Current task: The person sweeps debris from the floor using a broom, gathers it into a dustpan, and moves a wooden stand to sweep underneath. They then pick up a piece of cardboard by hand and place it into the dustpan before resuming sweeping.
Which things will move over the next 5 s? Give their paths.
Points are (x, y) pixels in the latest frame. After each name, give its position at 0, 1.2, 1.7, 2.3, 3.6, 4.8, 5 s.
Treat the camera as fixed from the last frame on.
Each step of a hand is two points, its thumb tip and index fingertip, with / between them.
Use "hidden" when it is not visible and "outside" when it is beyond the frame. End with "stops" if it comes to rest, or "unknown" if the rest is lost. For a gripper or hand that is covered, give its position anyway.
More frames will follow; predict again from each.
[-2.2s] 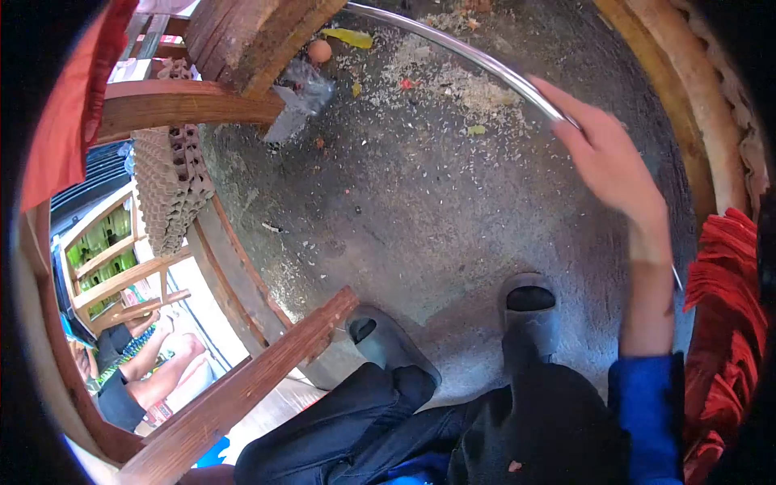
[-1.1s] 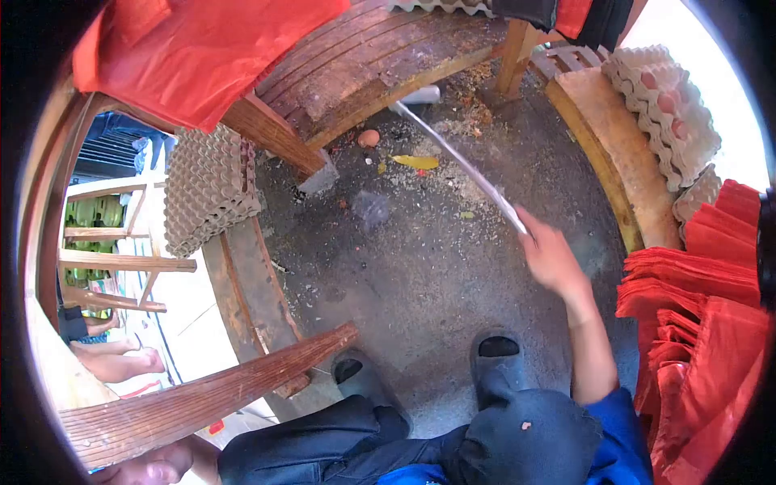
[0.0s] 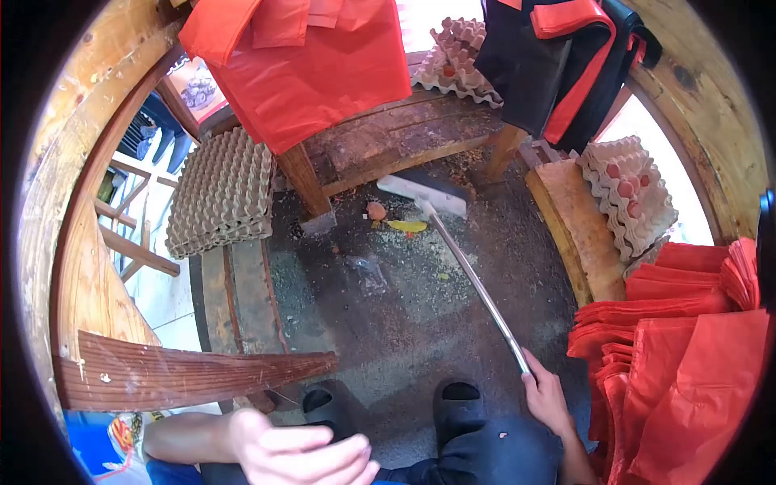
broom with metal handle and white head: (468, 269) (456, 285) (471, 262) (476, 275) (552, 217) (551, 346) (603, 327)
left hand: (349, 472)/(367, 469) (348, 449)/(367, 441) (358, 443)/(379, 432) (362, 445)/(392, 438) unknown
right hand: (525, 372)/(525, 346) (537, 387)/(534, 361) (536, 362)/(536, 335) (547, 378)/(544, 352) (599, 312)/(583, 310) (579, 434)/(558, 427) (610, 399)/(590, 400)

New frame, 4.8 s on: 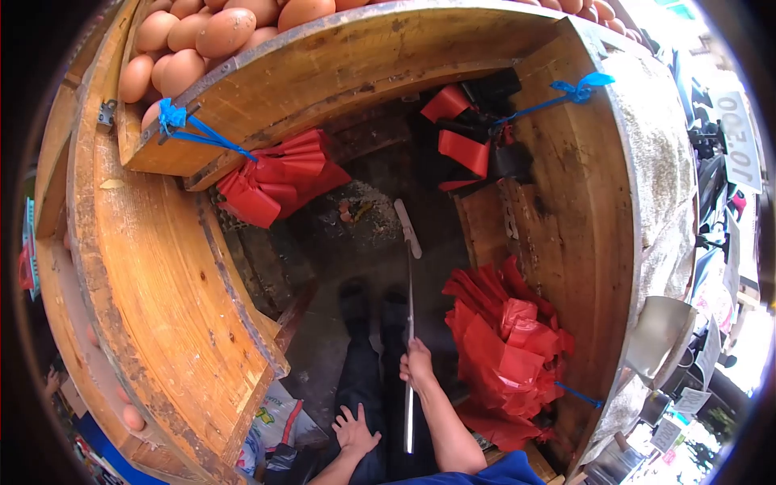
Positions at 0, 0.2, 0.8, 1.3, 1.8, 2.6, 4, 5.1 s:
broom with metal handle and white head: (410, 303) (439, 299) (422, 277) (416, 249) (408, 228) (393, 255) (345, 294) (405, 375)
left hand: (379, 434)/(357, 405) (374, 432)/(353, 403) (370, 428)/(348, 399) (379, 421)/(355, 396) (355, 425)/(347, 419) (487, 437)/(486, 440) (452, 464)/(454, 462) (438, 458)/(440, 455)
right hand: (414, 341)/(411, 335) (433, 331)/(428, 328) (421, 311)/(417, 315) (427, 277)/(424, 279) (423, 244)/(426, 247) (415, 259)/(419, 253) (384, 282)/(387, 268) (482, 403)/(472, 387)

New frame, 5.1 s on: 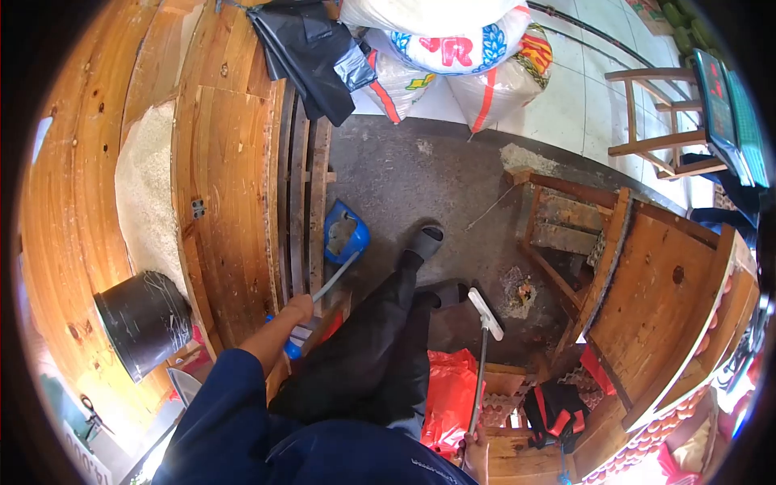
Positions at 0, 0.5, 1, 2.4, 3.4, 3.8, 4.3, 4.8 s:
broom with metal handle and white head: (481, 366) (473, 370) (456, 353) (462, 344) (475, 362) (490, 378) (510, 400) (509, 407)
blue long-handled dustpan: (344, 236) (383, 214) (415, 185) (442, 191) (466, 205) (465, 227) (477, 255) (471, 277)
left hand: (308, 309)/(308, 308) (319, 315)/(316, 315) (315, 301)/(314, 298) (333, 293)/(328, 288) (346, 291)/(340, 285) (348, 301)/(344, 292) (386, 325)/(383, 312) (415, 330)/(412, 316)
right hand: (466, 435)/(470, 423) (446, 442)/(451, 430) (426, 439)/(437, 424) (442, 421)/(447, 411) (449, 427)/(450, 420) (456, 420)/(453, 418) (476, 420)/(474, 414) (482, 419)/(482, 417)

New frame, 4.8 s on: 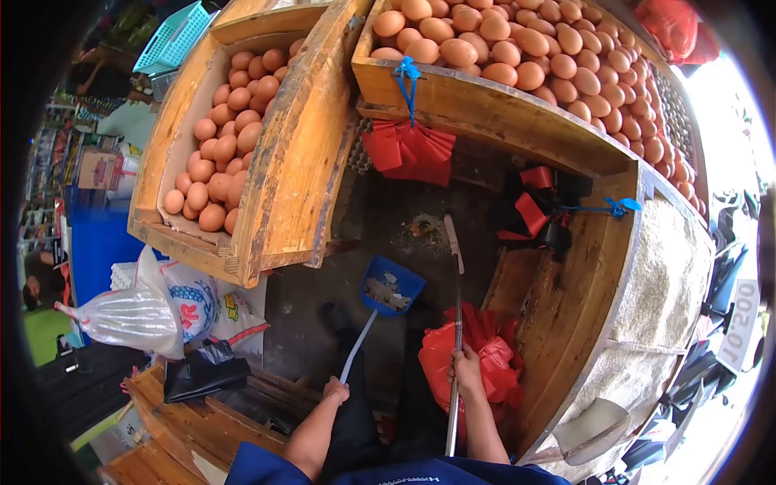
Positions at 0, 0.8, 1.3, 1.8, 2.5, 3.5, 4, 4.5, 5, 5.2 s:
broom with metal handle and white head: (458, 309) (470, 255) (453, 273) (433, 298) (439, 274) (448, 309) (449, 312) (385, 342) (376, 342) (402, 330)
blue long-handled dustpan: (390, 289) (378, 282) (385, 256) (384, 259) (385, 258) (364, 267) (361, 284) (353, 288) (358, 291) (359, 290)
left hand: (346, 386)/(337, 384) (370, 357)/(368, 358) (378, 311)/(378, 315) (380, 314)/(382, 317) (376, 310)/(376, 315) (337, 322)/(335, 321) (331, 343)/(328, 342) stops
right hand: (455, 351)/(453, 349) (475, 271)/(478, 265) (454, 297)/(464, 276) (437, 319)/(444, 299) (437, 302)/(446, 279) (438, 327)/(446, 320) (440, 329)/(450, 323) (381, 364)/(396, 347) (372, 365)/(385, 348) (389, 359)/(406, 342)

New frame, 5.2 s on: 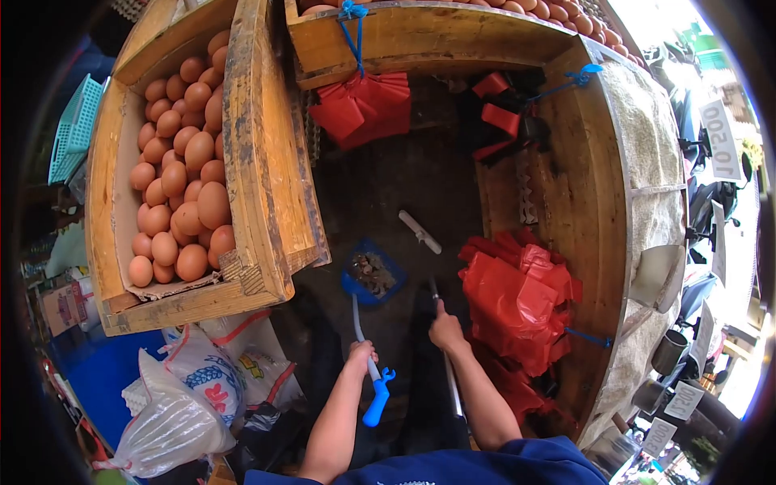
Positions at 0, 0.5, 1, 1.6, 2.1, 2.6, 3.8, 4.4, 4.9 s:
broom with metal handle and white head: (434, 289) (452, 339) (386, 351) (392, 335) (424, 197) (419, 272) (443, 205) (414, 236) (413, 283)
blue long-handled dustpan: (371, 274) (366, 283) (360, 291) (325, 337) (359, 282) (362, 287) (363, 285) (362, 291) (352, 295)
left hand: (371, 343)/(369, 342) (340, 351)/(338, 350) (345, 355)/(343, 352) (336, 354)/(333, 353) (379, 344)/(377, 348) (385, 336)/(385, 339) (382, 351)/(381, 357) stops
right hand: (438, 322)/(444, 298) (452, 376)/(463, 358) (383, 377)/(396, 358) (393, 372)/(407, 351) (436, 214)/(434, 197) (444, 291)/(434, 267) (450, 233)/(452, 214) (425, 264)/(422, 239) (434, 310)/(432, 285)

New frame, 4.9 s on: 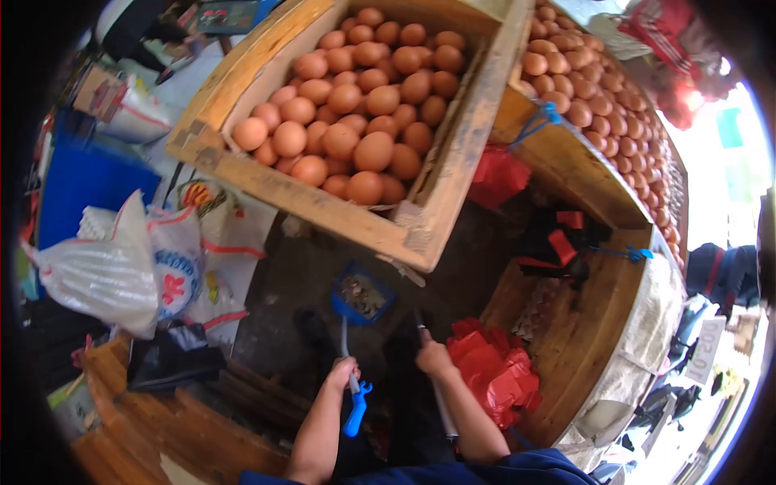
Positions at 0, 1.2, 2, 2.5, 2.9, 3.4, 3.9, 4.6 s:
broom with metal handle and white head: (420, 321) (383, 343) (403, 310) (368, 341) (433, 334) (485, 341) (507, 339) (547, 342)
blue long-handled dustpan: (361, 297) (325, 322) (322, 315) (311, 316) (342, 308) (442, 285) (488, 275) (472, 269)
left hand: (353, 361)/(351, 366) (363, 386)/(361, 388) (355, 381)/(354, 383) (347, 381)/(343, 383) (352, 382)/(347, 384) (413, 354)/(409, 357) (459, 326)/(456, 331) (452, 325)/(445, 318)
right hand: (422, 352)/(431, 332) (403, 372)/(403, 348) (407, 336)/(412, 314) (388, 372)/(389, 349) (441, 382)/(450, 365) (482, 379)/(485, 366) (503, 388)/(504, 374) (554, 401)/(553, 378)

